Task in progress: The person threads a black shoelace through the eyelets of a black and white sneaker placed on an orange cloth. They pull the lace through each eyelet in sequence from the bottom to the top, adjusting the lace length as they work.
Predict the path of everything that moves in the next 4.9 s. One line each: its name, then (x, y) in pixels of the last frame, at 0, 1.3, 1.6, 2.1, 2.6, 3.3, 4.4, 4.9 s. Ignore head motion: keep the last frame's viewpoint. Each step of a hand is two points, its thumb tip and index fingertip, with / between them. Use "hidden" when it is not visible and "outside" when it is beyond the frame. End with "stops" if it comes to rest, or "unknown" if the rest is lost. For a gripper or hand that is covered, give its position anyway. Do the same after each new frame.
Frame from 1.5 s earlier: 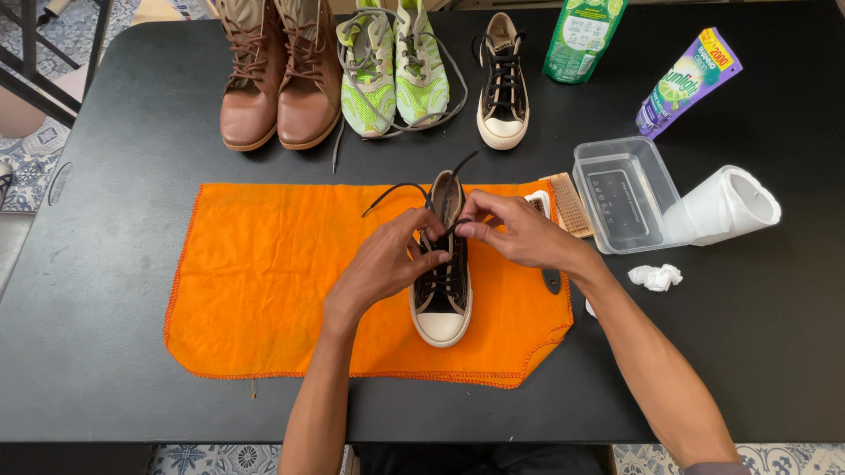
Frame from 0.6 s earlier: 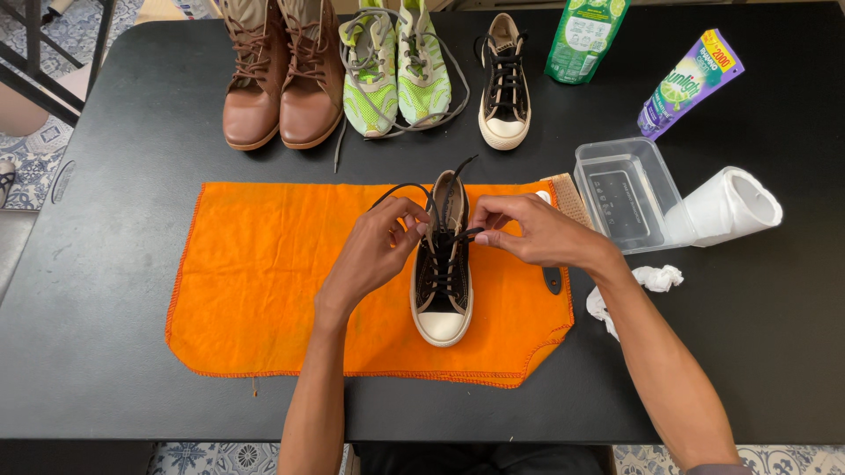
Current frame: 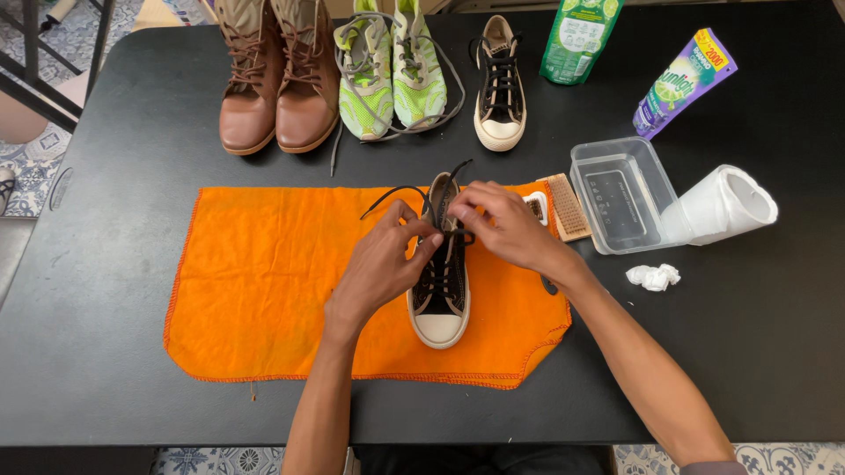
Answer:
left hand: (435, 240)/(435, 244) (433, 246)/(444, 235) (418, 241)/(438, 249) (417, 241)/(424, 251) (414, 245)/(421, 253) (415, 242)/(428, 251) (399, 221)/(425, 219) (424, 226)/(440, 225)
right hand: (453, 209)/(454, 221) (453, 188)/(456, 200) (447, 225)/(459, 239) (453, 227)/(456, 226) (455, 214)/(458, 228) (457, 240)/(456, 242) (444, 233)/(438, 230) (441, 232)/(435, 230)

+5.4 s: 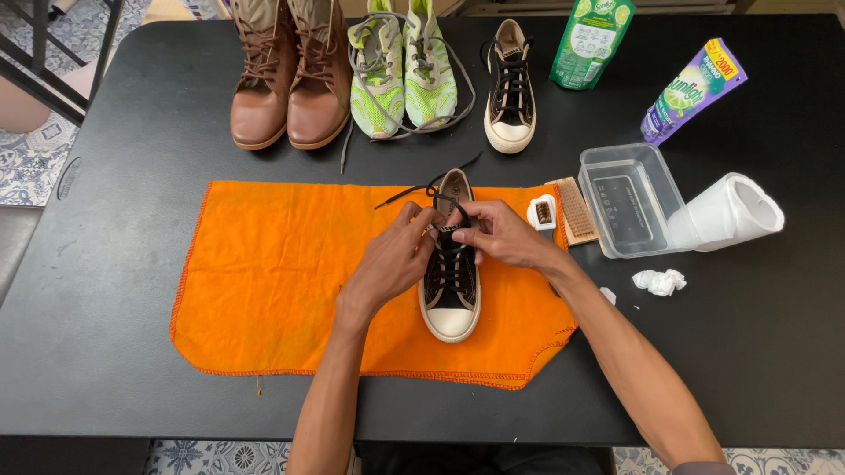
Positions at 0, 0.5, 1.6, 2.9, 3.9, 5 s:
black shoelace: (446, 224) (457, 218) (475, 225) (435, 233) (442, 235) (445, 234)
left hand: (429, 231)/(438, 228) (445, 225)/(445, 228) (429, 218)/(452, 200) (410, 229)/(418, 223) (425, 229)/(428, 228) (438, 233)/(440, 230)
right hand: (452, 235)/(448, 232) (473, 221)/(465, 206) (516, 194)/(494, 198) (449, 225)/(453, 229) (464, 218)/(459, 227) (462, 226)/(457, 221)

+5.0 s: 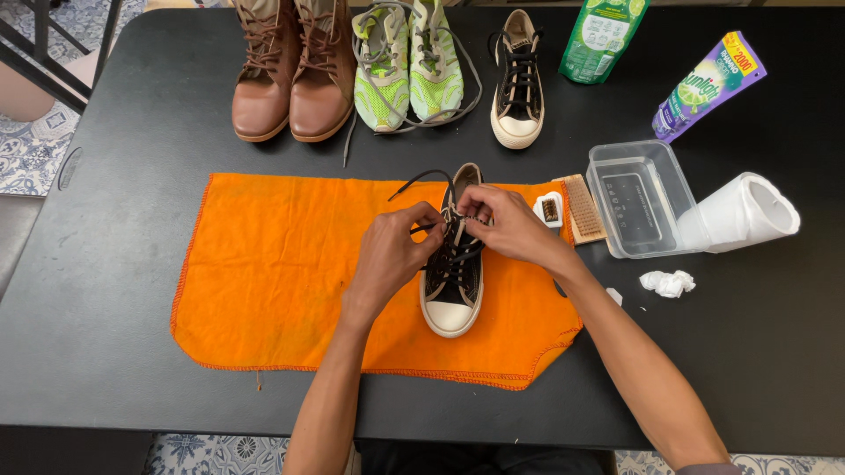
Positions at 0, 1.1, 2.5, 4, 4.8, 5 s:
black shoelace: (449, 231) (457, 211) (450, 216) (456, 215) (524, 216) (528, 198)
left hand: (441, 230)/(444, 227) (430, 212)/(441, 227) (431, 202)/(441, 200) (369, 173)/(372, 171) (518, 210)/(538, 216) (525, 204)/(540, 208)
right hand: (467, 223)/(461, 217) (564, 140)/(566, 143) (471, 179)/(461, 176) (491, 149)/(509, 114) (551, 169)/(552, 89) (525, 155)/(553, 76)

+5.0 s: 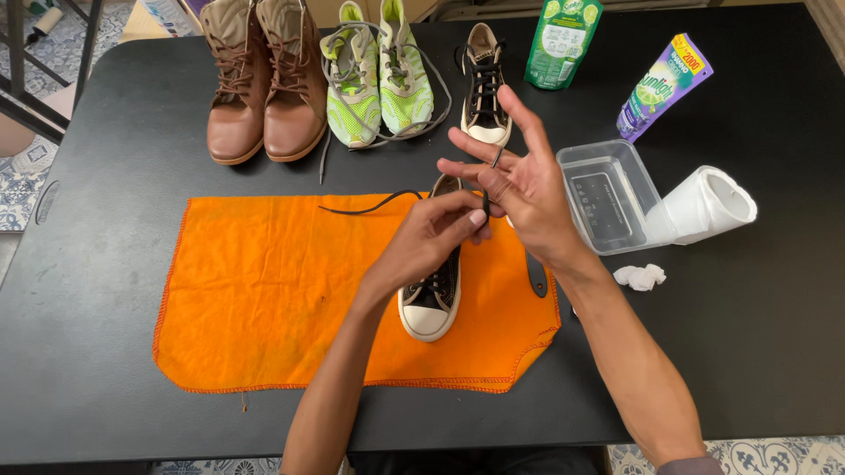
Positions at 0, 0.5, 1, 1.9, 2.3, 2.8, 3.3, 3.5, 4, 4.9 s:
black shoelace: (486, 207) (454, 250) (440, 244) (437, 243) (433, 227) (425, 224) (426, 222) (424, 232) (421, 238) (429, 238)
left hand: (484, 214)/(501, 216) (451, 230)/(454, 215) (439, 232)/(447, 217) (446, 230)/(451, 217) (407, 197)/(408, 199) (379, 172)/(364, 158) (401, 198)/(405, 186) (425, 218)/(423, 218) (405, 239)/(415, 247) (434, 235)/(436, 239)
right hand: (476, 168)/(499, 91) (476, 232)/(479, 232) (479, 226)/(464, 220) (460, 231)/(451, 214) (464, 211)/(444, 211) (447, 228)/(451, 229) (467, 226)/(455, 209) (457, 235)/(441, 224) (457, 226)/(439, 224) (456, 216)/(439, 216)

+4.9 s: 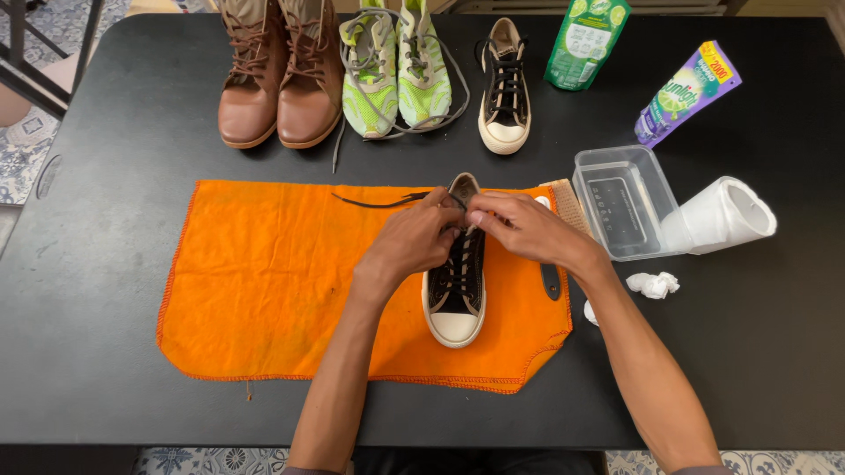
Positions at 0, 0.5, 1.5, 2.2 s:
black shoelace: (458, 235) (461, 257) stops
left hand: (453, 231)/(454, 235) (438, 232)/(448, 235) (447, 253)/(456, 244) (454, 258)/(452, 253)
right hand: (477, 213)/(459, 213) (474, 233)/(469, 235) (464, 235)/(458, 241) (486, 256)/(456, 230)

